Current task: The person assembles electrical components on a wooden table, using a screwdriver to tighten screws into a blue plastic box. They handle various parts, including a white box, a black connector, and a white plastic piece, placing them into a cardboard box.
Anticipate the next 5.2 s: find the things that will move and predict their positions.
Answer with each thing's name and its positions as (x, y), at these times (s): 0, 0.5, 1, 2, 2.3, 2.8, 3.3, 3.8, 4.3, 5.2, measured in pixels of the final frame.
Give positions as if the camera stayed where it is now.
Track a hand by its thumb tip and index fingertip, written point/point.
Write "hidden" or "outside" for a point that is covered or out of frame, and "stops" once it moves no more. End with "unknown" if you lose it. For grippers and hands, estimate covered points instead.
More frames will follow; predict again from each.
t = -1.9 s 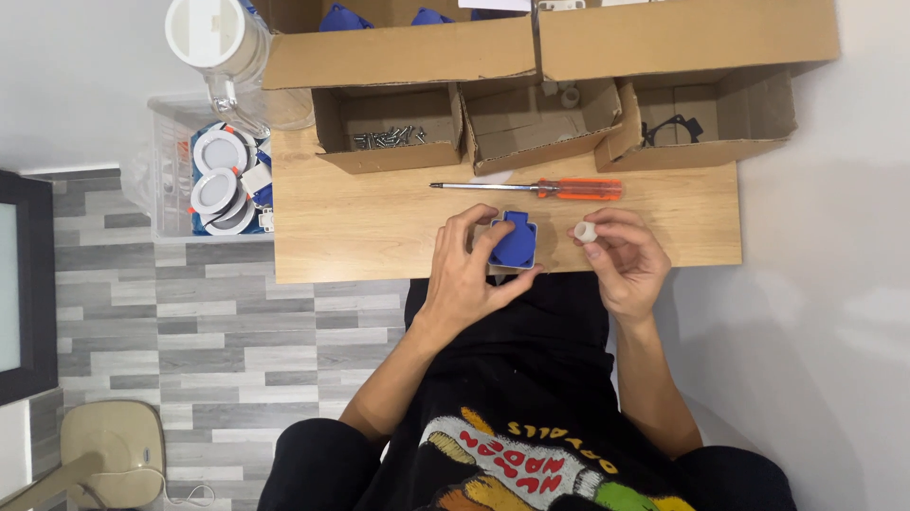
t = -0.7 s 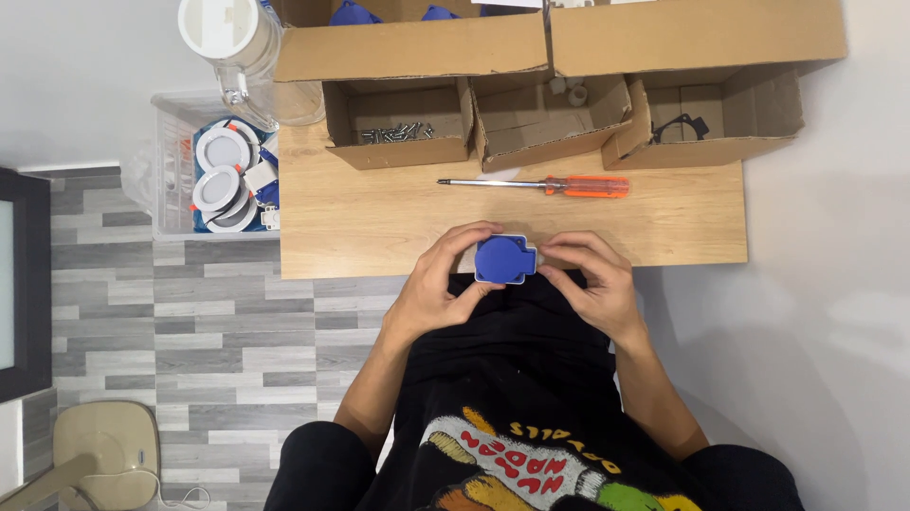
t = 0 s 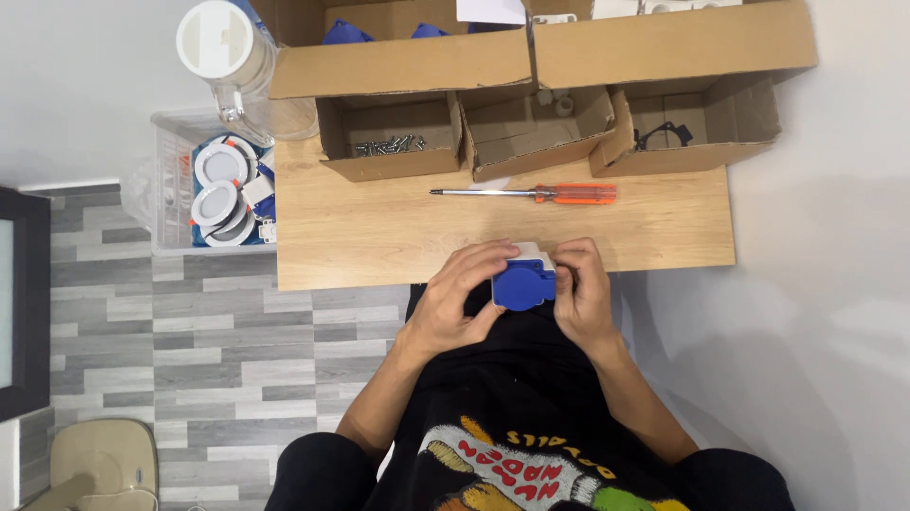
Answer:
white socket box with blue lid: (523, 280) (527, 260) (522, 253) stops
orange-handled screwdriver: (535, 193) (535, 193) (538, 195) (591, 223) (584, 194) (484, 123) (468, 132) (499, 140) (565, 183) (634, 323)
small metal screw: hidden hidden hidden hidden hidden hidden hidden (396, 105) (413, 136) (478, 299)
left hand: (521, 295)/(511, 259) (531, 284)/(516, 236) (533, 286)/(506, 240) (564, 431)/(584, 441) (555, 418)/(586, 424) (549, 402)/(577, 419) (548, 413)/(571, 426) (563, 448)/(581, 450) (573, 465)/(576, 464) (468, 322)/(456, 295)
right hand: (561, 264)/(550, 258) (565, 242)/(574, 232) (557, 212)/(560, 187) (637, 232)/(673, 204) (681, 218)/(696, 186) (538, 157)/(551, 123) (515, 162)/(522, 133) (552, 169)/(567, 147) (638, 218)/(673, 199) (731, 345)/(753, 326)

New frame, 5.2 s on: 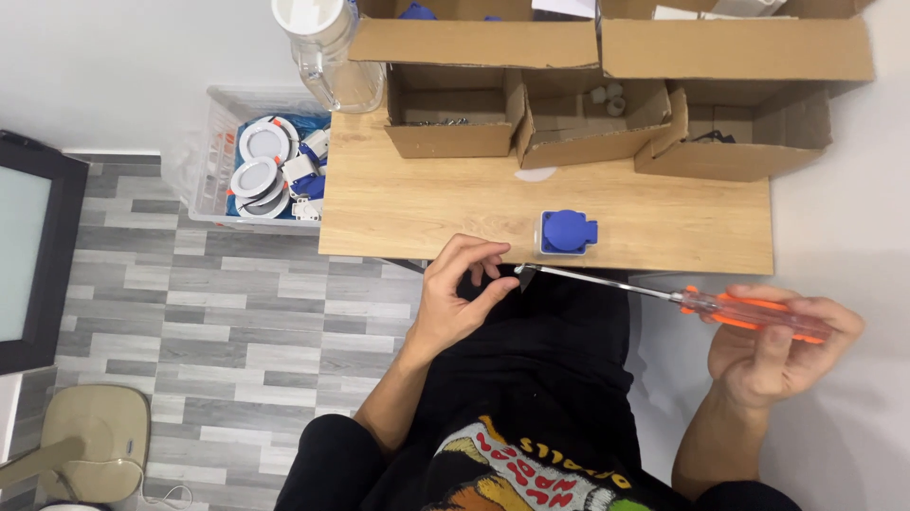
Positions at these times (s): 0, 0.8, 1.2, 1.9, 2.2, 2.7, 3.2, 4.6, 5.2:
orange-handled screwdriver: (680, 298) (669, 295) (667, 294) (688, 284) (721, 276) (709, 208) (680, 205) (677, 215) (690, 191)
small metal screw: (519, 268) (516, 269) (517, 268) (534, 300) (600, 295) (610, 237) (616, 233) (620, 264) hidden
left hand: (515, 279)/(508, 250) (513, 273)/(513, 265) (514, 272)/(512, 267) (570, 305)/(567, 286) (549, 252)/(584, 230) (555, 259)/(592, 226) (557, 268)/(591, 228) (565, 272)/(591, 229) (576, 257)/(589, 214)
right hand: (781, 323)/(802, 308) (765, 315)/(781, 300) (758, 313)/(772, 298) (779, 277)/(826, 247) (845, 268)/(884, 223) (815, 186)/(866, 130) (721, 207)/(787, 113) (635, 214)/(717, 131) (702, 198)/(737, 93)

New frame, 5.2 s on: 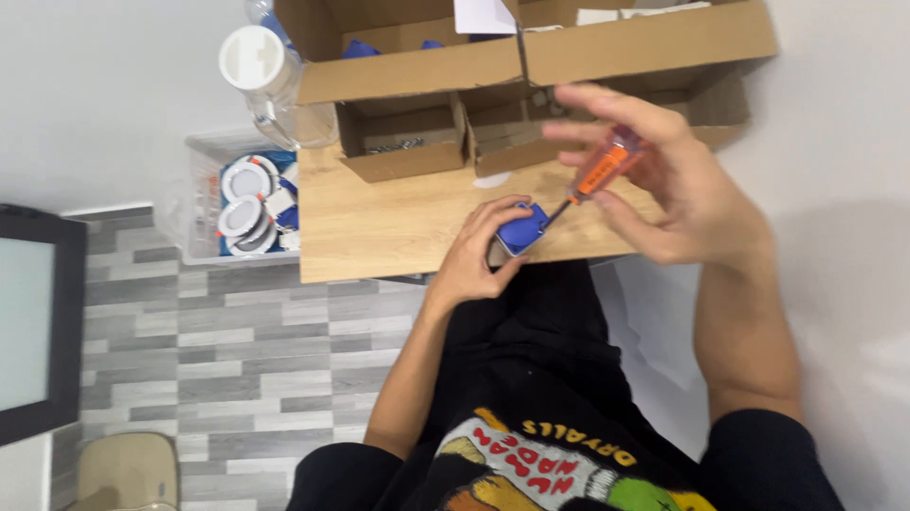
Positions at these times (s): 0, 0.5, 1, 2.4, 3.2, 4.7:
white socket box with blue lid: (519, 230) (523, 219) stops
orange-handled screwdriver: (580, 190) (581, 177) (571, 171) (574, 166) (572, 170) (613, 173)
left hand: (527, 255)/(531, 213) (535, 247)/(529, 202) (535, 241)/(528, 199) (536, 247)/(527, 201) (537, 239)/(529, 200) (545, 246)/(525, 200)
right hand: (598, 193)/(592, 105) (563, 190)/(598, 113) (615, 180)/(599, 106) (540, 160)/(578, 94) (558, 194)/(579, 146) (653, 168)/(662, 150)

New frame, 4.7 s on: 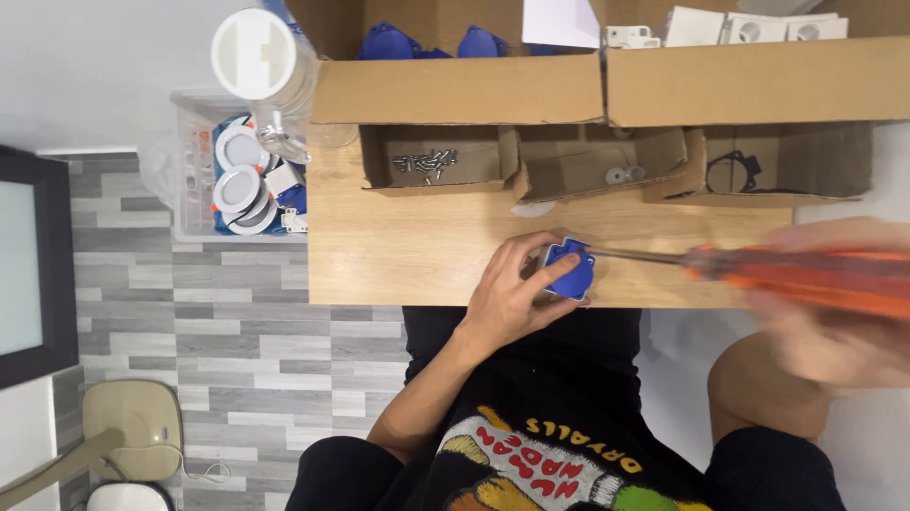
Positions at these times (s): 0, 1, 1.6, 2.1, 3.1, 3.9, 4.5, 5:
white socket box with blue lid: (567, 271) (568, 269) (567, 279) (567, 279) (567, 279) (567, 279) (559, 283) (555, 288)
orange-handled screwdriver: (697, 261) (550, 165) (653, 221) (662, 279) (684, 297) (700, 347) (714, 328) (673, 323)
small metal screw: hidden (437, 140) (478, 187) (491, 264) (514, 289) (586, 351) (589, 301) (581, 301)
left hand: (586, 299)/(574, 257) (584, 299)/(578, 251) (510, 280)/(510, 243) (495, 274)/(498, 254) (514, 298)/(508, 291) (550, 327)/(551, 301) (548, 306)/(582, 272) (556, 313)/(574, 272)
right hand: (751, 269)/(768, 250) (604, 186)/(650, 169) (753, 252)/(797, 232) (769, 300)/(807, 280) (795, 313)/(850, 288) (787, 362)/(872, 323) (811, 368)/(800, 304) (766, 358)/(726, 305)

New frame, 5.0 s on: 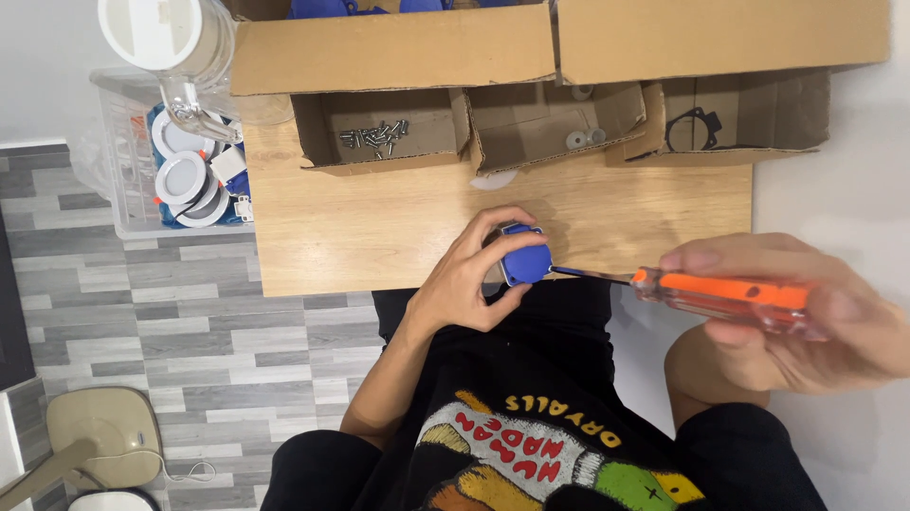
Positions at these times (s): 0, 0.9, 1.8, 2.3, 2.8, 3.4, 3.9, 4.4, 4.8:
orange-handled screwdriver: (644, 284) (636, 292) (638, 299) (637, 301) (638, 294) (633, 290) (644, 295) (635, 296) (642, 299)
right hand: (738, 313)/(697, 261) (751, 318)/(715, 293) (624, 339)/(722, 321) (759, 333)/(665, 308) (620, 351)/(763, 313) (669, 342)/(698, 293) (721, 336)/(762, 330) (740, 310)/(690, 302) (616, 340)/(747, 306)

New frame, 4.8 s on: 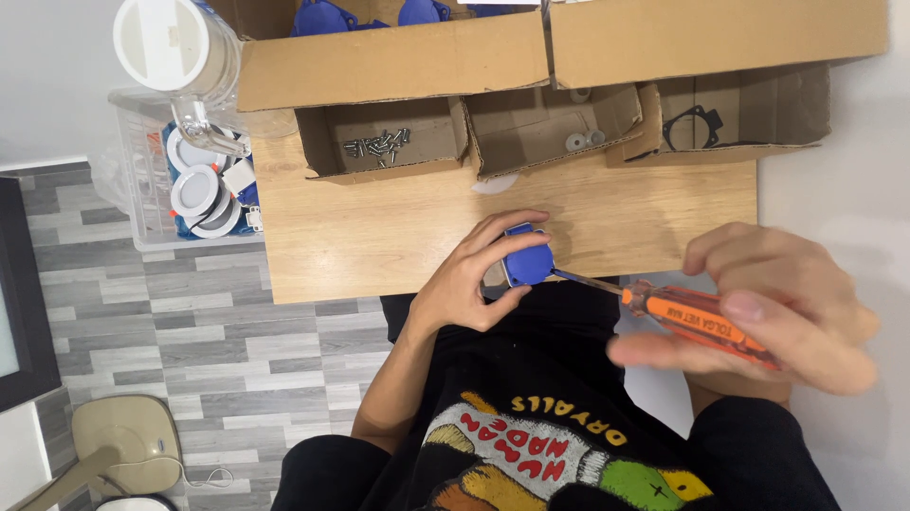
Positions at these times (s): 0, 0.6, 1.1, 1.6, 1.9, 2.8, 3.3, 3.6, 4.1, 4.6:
white socket box with blue lid: (526, 258) (527, 260) (526, 260) (526, 258) (525, 260) (528, 252) (528, 234) (527, 231) stops
orange-handled screwdriver: (634, 297) (627, 298) (631, 297) (631, 301) (629, 297) (616, 278) (628, 241) (728, 215) (510, 143) (496, 139)
left hand: (527, 283)/(548, 239) (527, 286)/(548, 240) (528, 285)/(549, 241) (528, 285)/(547, 240) (528, 284)/(546, 240) (541, 283)/(541, 227) (551, 264)/(531, 208) (548, 264)/(526, 203) (542, 262)/(513, 201) (538, 258)/(512, 197)
right hand: (611, 338)/(736, 301) (729, 323)/(660, 300) (587, 327)/(749, 314) (727, 338)/(641, 311) (688, 330)/(659, 291) (722, 289)/(649, 271) (661, 274)/(725, 215) (806, 218)/(810, 223) (589, 168)/(607, 136) (554, 168)/(567, 146)

